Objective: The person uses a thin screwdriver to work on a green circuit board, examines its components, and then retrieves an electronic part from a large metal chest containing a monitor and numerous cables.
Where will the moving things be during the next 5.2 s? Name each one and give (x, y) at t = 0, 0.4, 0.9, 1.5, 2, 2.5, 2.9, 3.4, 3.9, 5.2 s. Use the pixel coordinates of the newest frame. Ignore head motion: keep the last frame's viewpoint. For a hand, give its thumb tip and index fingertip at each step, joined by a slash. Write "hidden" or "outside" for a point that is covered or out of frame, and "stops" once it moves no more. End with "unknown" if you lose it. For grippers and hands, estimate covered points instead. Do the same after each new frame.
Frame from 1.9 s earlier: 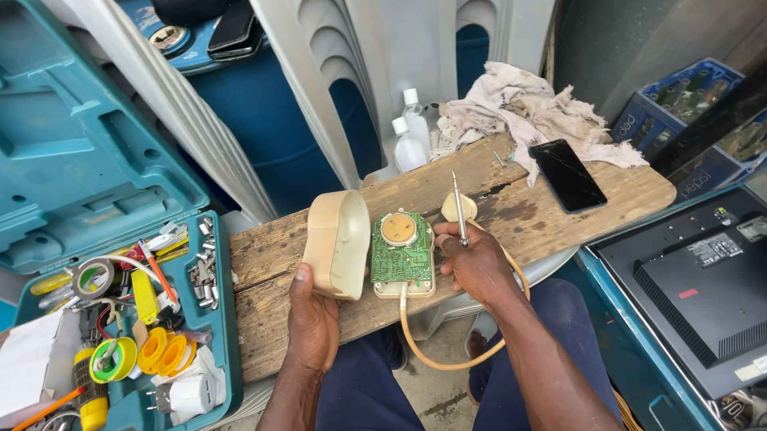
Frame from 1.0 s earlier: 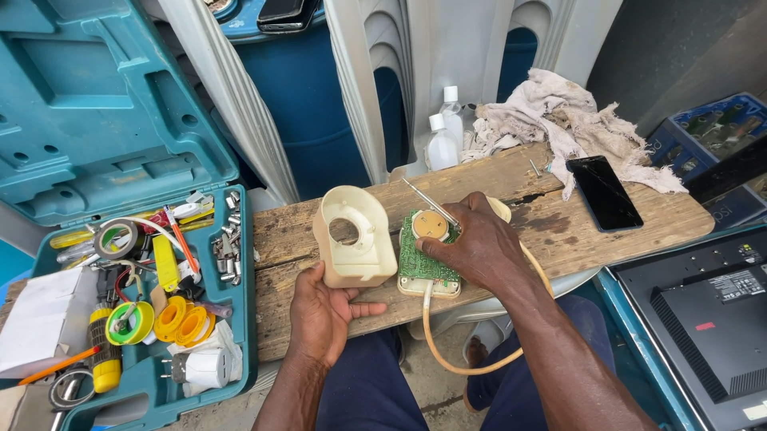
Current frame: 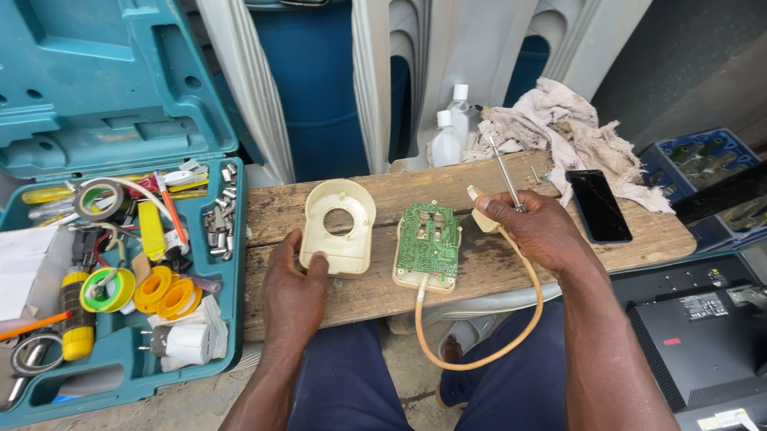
round tan socket insert: (479, 199) (529, 198) (526, 198) (511, 181) stops
green circuit board with power cord: (428, 241) (428, 241) (428, 241) (428, 241) (428, 241) (428, 241) (435, 241) (434, 237) (423, 230) (385, 228)
thin clear-handled screwdriver: (507, 177) (561, 190) (556, 208) (521, 161) (518, 165) (501, 210) (484, 223) (497, 222) (478, 228) (455, 232)
left hand: (317, 257)/(297, 233) (308, 258)/(279, 224) (364, 282)/(370, 262) (375, 290)/(385, 274) (377, 285)/(387, 272) (388, 286)/(395, 265) (437, 290)/(397, 234) (420, 270)/(390, 230) (449, 263)/(382, 215) (365, 247)/(394, 212)
right hand: (478, 199)/(490, 207) (538, 201)/(560, 195) (543, 192)/(526, 201) (499, 185)/(522, 191) (493, 189)/(521, 192) (487, 233)/(476, 240) (470, 251)/(459, 245) (461, 250)/(456, 240) (442, 252)/(442, 238) (436, 252)/(427, 242)

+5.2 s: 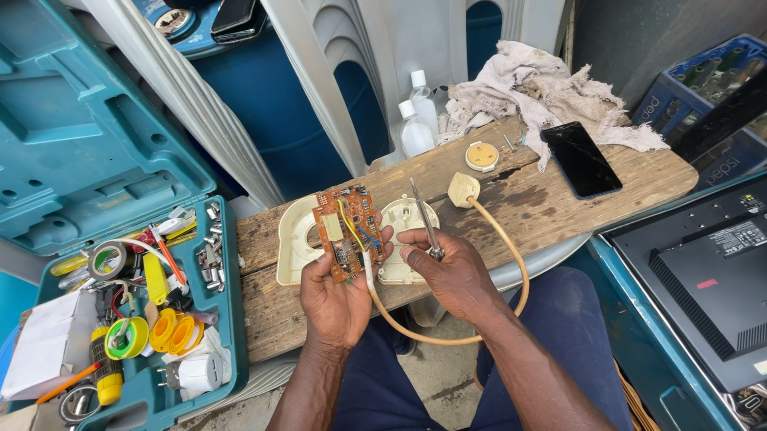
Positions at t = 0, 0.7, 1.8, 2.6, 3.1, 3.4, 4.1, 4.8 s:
green circuit board with power cord: (350, 232) (350, 219) (355, 229) (364, 228) (366, 230) (369, 229) (367, 233) (368, 236)
cream plastic base plate: (407, 239) (407, 239) (421, 219) (425, 212) stops
thin clear-handled screwdriver: (425, 220) (441, 212) (459, 203) (448, 199) (426, 200) (420, 202) (428, 198) (425, 196)
left hand: (330, 255)/(357, 215) (326, 239)/(353, 200) (335, 250)/(359, 208) (345, 244)/(370, 212) (348, 242)/(362, 213) (349, 240)/(360, 213) (343, 242)/(367, 215) (343, 236)/(378, 215)
right hand: (410, 244)/(402, 236) (422, 241)/(411, 234) (457, 234)/(457, 223) (464, 228)/(458, 190) (440, 230)/(438, 203) (439, 234)/(436, 209) (446, 229)/(442, 206) (443, 230)/(439, 213)

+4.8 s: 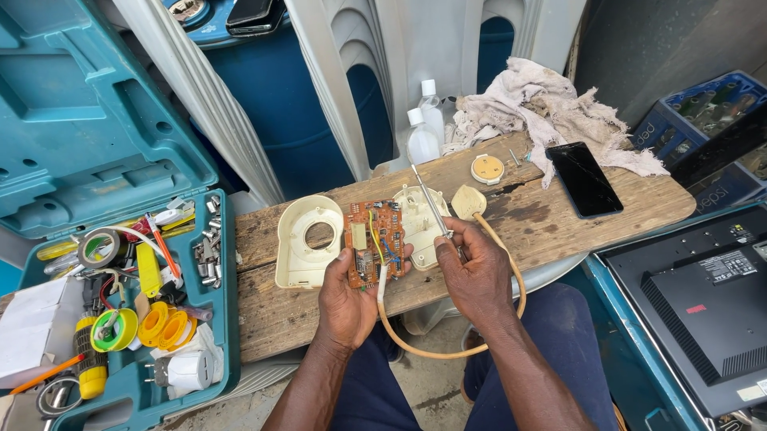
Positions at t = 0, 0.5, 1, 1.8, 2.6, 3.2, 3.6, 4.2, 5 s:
green circuit board with power cord: (374, 242) (384, 242) (390, 233) (402, 233) (395, 239) stops
thin clear-handled screwdriver: (433, 206) (424, 246) (412, 229) (443, 236) (431, 225) (430, 214) (434, 218) stops
left hand: (349, 241)/(384, 221) (357, 253)/(368, 235) (375, 244)/(381, 212) (359, 238)/(368, 210) (371, 248)/(367, 214) (378, 256)/(375, 224) (372, 250)/(382, 230) (389, 268)/(378, 227) (388, 268)/(378, 228)
right hand: (448, 241)/(445, 224) (403, 264)/(409, 254) (400, 261)/(404, 253) (436, 249)/(426, 248) (421, 253)/(416, 245) (426, 244)/(420, 251) (424, 251)/(422, 247) (427, 249)/(423, 251) (427, 254)/(422, 256)

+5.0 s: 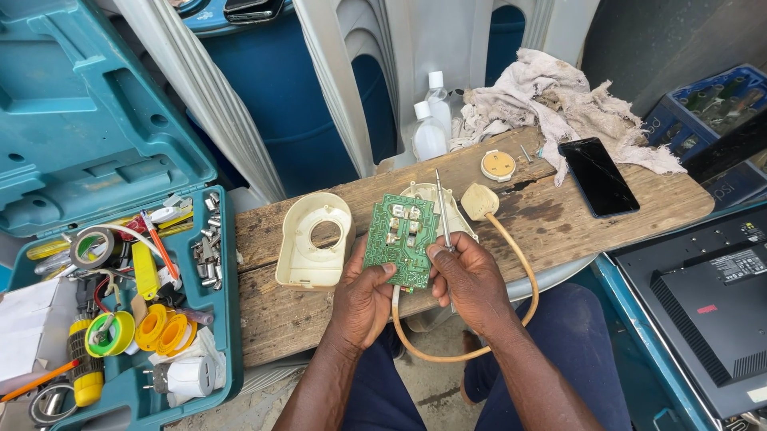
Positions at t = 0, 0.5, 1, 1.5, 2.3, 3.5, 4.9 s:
left hand: (394, 266)/(383, 224) (395, 270)/(386, 228) (396, 268)/(387, 226) (391, 265)/(389, 233) (390, 266)/(387, 232) (393, 266)/(385, 227) (368, 243)/(379, 219)
right hand: (434, 251)/(429, 253) (435, 252)/(432, 254) (436, 253)/(432, 255) (432, 250)/(432, 258) (432, 250)/(431, 254) (435, 250)/(430, 253) (451, 244)/(442, 236)

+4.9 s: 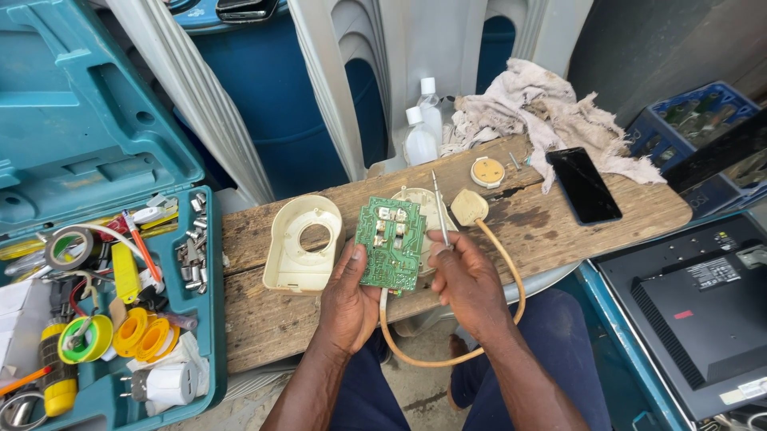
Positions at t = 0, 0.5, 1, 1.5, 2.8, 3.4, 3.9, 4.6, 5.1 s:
thin clear-handled screwdriver: (441, 217) (438, 235) (440, 244) stops
left hand: (359, 247)/(370, 223) (358, 247)/(378, 229) (358, 247)/(377, 227) (381, 262)/(377, 230) (387, 268)/(379, 232) stops
right hand: (442, 250)/(433, 242) (438, 255)/(439, 233) (448, 249)/(449, 235) (469, 244)/(469, 234) (467, 244)/(461, 237) stops

